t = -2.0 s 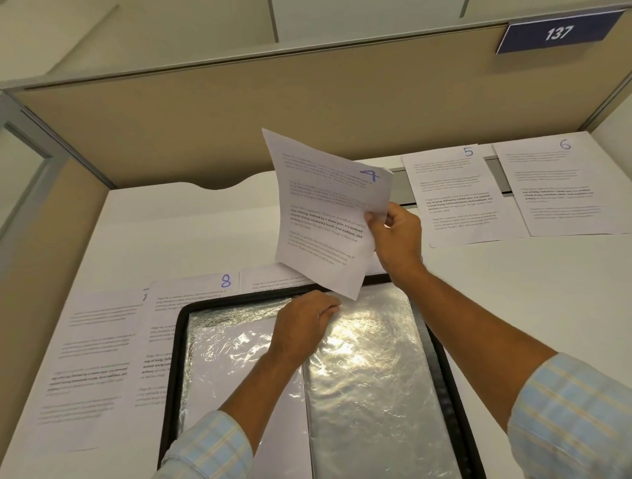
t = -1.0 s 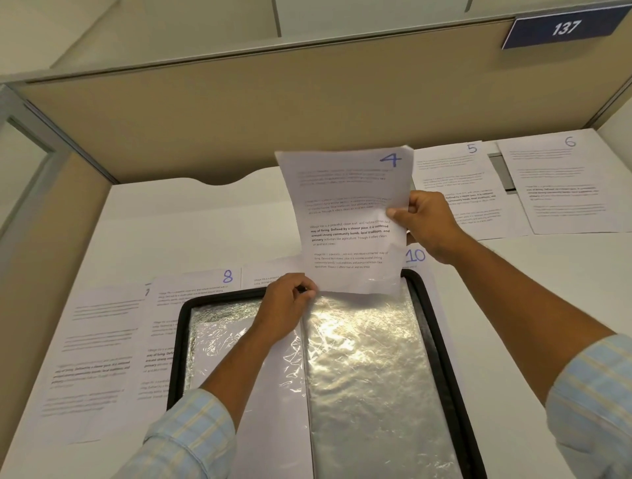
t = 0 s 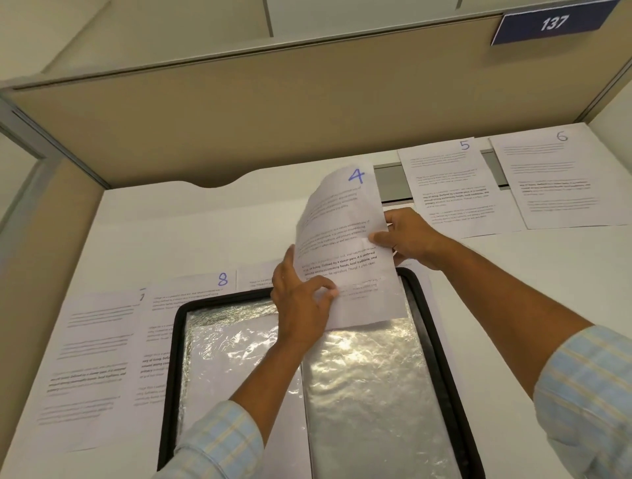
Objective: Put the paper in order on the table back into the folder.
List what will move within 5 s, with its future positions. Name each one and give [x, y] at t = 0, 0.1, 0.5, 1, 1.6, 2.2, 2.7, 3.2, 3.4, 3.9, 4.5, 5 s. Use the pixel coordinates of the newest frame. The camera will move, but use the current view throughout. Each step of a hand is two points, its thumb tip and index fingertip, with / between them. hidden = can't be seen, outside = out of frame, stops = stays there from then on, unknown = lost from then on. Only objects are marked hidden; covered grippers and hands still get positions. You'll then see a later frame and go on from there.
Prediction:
printed sheet numbered 4: [346, 252] [346, 268] [351, 288] [359, 336] [361, 358] [364, 375] [372, 392] [378, 402] [372, 405] [275, 418] [240, 418] [246, 411]
clear plastic folder sleeve: [372, 380] [372, 379] [368, 389] [372, 378] [374, 389] [375, 394] [376, 392] [379, 399] [374, 408] [271, 419] [238, 413] [247, 404]
left hand: [336, 295]/[334, 294] [335, 290]/[332, 289] [319, 234]/[308, 208] [333, 253]/[338, 254] [339, 284]/[342, 281] [352, 298]/[348, 291] [355, 294]/[350, 299] [346, 334]/[335, 310] [363, 402]/[352, 375] [249, 407]/[253, 383] [168, 431]/[172, 410] [241, 423]/[226, 384]
right hand: [370, 236]/[366, 228] [371, 253]/[365, 245] [377, 275]/[368, 268] [398, 288]/[398, 278] [410, 299]/[404, 299] [409, 310]/[406, 306] [408, 293]/[404, 294] [416, 374]/[420, 380] [413, 384]/[406, 374] [293, 421]/[290, 396] [264, 461]/[267, 399] [263, 471]/[260, 408]

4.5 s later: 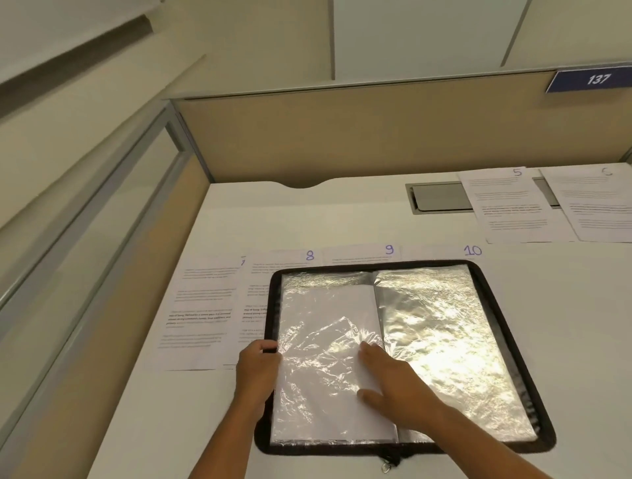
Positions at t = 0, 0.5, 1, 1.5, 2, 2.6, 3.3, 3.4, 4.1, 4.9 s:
printed sheet numbered 4: [329, 361] [333, 358] [312, 325] stops
printed sheet numbered 5: [515, 204] [515, 204] [515, 204] [515, 204] [515, 204] [511, 204] [497, 209] [493, 214] [477, 279] [462, 240]
clear plastic folder sleeve: [329, 356] [333, 353] [309, 323] stops
left hand: [275, 358]/[278, 343] [336, 359]/[320, 330] [341, 361]/[323, 331] [462, 316]/[440, 288] [505, 241]/[484, 222] [482, 205]/[482, 208] [487, 212]/[488, 202] [481, 219]/[486, 207] [456, 286]/[457, 272] [400, 279]/[402, 275]
right hand: [358, 388]/[358, 344] [353, 401]/[350, 352] [406, 382]/[409, 340] [486, 338]/[491, 311] [525, 255]/[541, 233] [511, 249]/[521, 235] [528, 238]/[548, 221] [546, 226]/[551, 225] [519, 264]/[509, 260] [501, 239]/[499, 233]

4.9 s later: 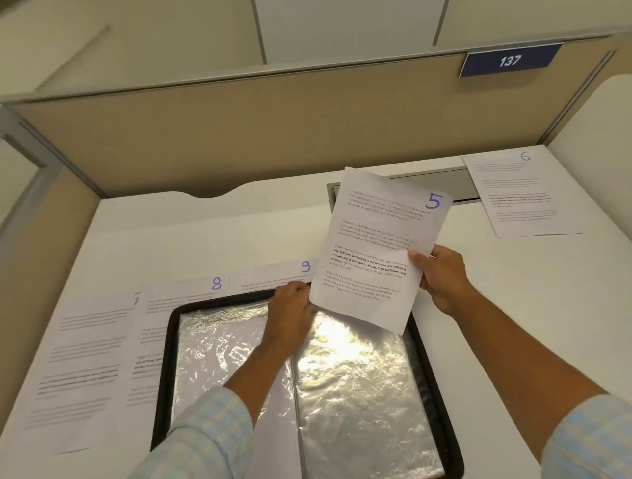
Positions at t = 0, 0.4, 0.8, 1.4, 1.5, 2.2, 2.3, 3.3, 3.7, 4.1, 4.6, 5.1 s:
printed sheet numbered 5: [380, 249] [380, 219] [385, 203] [358, 194] [349, 200] [342, 217] [340, 209] [328, 234] [325, 270] [337, 299] [346, 316] [360, 377]
left hand: [312, 305]/[315, 299] [322, 302]/[316, 301] [308, 304]/[312, 302] [317, 302]/[323, 301] [318, 302]/[327, 302] [320, 303]/[328, 302] [323, 303]/[330, 302] [302, 296]/[312, 293] [319, 295]/[321, 295] [320, 272]/[316, 254] [324, 250]/[325, 249] [345, 294]/[330, 302]
right hand: [411, 253]/[411, 245] [408, 233]/[409, 226] [407, 221]/[410, 215] [384, 213]/[387, 206] [375, 216]/[378, 208] [372, 218]/[372, 213] [370, 216]/[370, 209] [360, 217]/[357, 211] [349, 253]/[346, 247] [360, 281]/[352, 276] [384, 287]/[381, 279] [381, 278]/[382, 272]

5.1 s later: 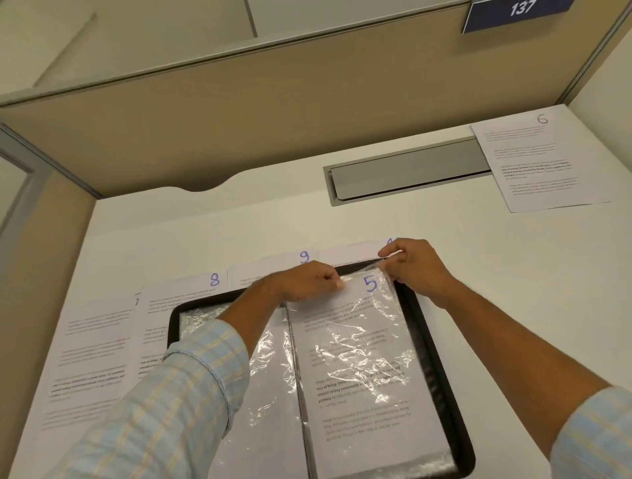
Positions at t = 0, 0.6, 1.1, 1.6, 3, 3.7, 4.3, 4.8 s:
printed sheet numbered 5: [363, 370] [368, 384] [364, 384] [295, 390] [225, 363] stops
clear plastic folder sleeve: [363, 367] [368, 378] [364, 379] [290, 390] [233, 354] stops
left hand: [344, 286]/[330, 294] [329, 294]/[327, 275] [367, 397]/[353, 364] [273, 390]/[278, 376] [226, 419]/[209, 385] [443, 336]/[407, 299] [523, 214]/[490, 196] [519, 172]/[520, 174]
right hand: [381, 267]/[382, 260] [390, 305]/[395, 314] [393, 376]/[393, 370] [285, 440]/[285, 409] [333, 413]/[343, 363] [468, 333]/[479, 298] [543, 231]/[559, 207] [534, 229]/[549, 209]

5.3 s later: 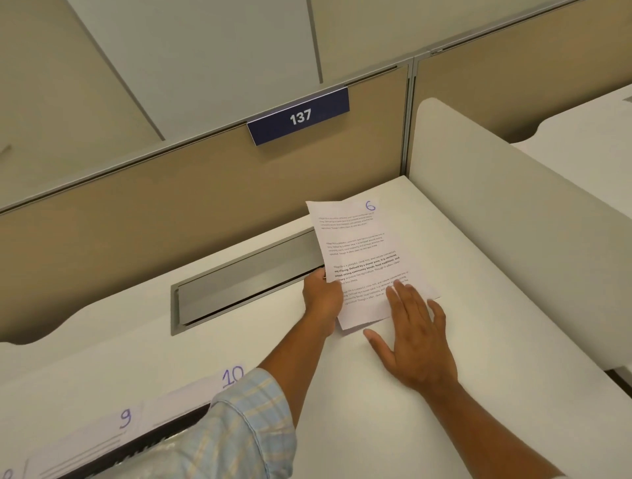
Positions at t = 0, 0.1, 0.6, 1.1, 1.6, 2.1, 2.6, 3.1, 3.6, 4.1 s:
printed sheet numbered 6: [365, 262] [353, 272] [296, 358] outside outside [208, 342] [193, 325] [174, 307] [137, 319] [119, 344]
left hand: [338, 282]/[347, 272] [324, 300]/[331, 284] [242, 399]/[251, 379] outside outside outside/[125, 464] outside outside outside outside
right hand: [371, 330]/[393, 291] [383, 319]/[410, 286] [356, 332]/[357, 324] [206, 463]/[219, 467] outside [207, 372]/[208, 364] [196, 352]/[193, 347] [172, 341]/[170, 337] [143, 343]/[138, 345] [127, 359]/[127, 355]

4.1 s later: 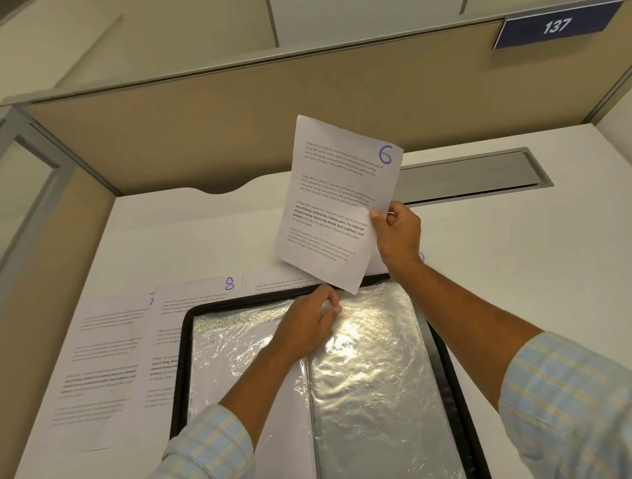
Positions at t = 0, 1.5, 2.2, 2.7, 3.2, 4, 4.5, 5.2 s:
printed sheet numbered 6: [340, 203] [344, 277] [359, 317] [377, 391] [382, 405] [339, 423] [254, 418] [245, 426]
clear plastic folder sleeve: [378, 380] [377, 384] [378, 387] [379, 387] [385, 396] [342, 419] [251, 418] [243, 419]
left hand: [336, 308]/[335, 308] [349, 287]/[349, 286] [336, 242]/[340, 243] [356, 295]/[360, 298] [354, 296]/[353, 274] [355, 380]/[358, 372] [209, 408]/[220, 401] [122, 423]/[115, 403]
right hand: [374, 211]/[374, 208] [368, 250]/[370, 249] [409, 286]/[404, 284] [411, 283]/[406, 277] [408, 314]/[413, 321] [361, 404]/[343, 402] [270, 418]/[285, 371] [184, 449]/[212, 394]

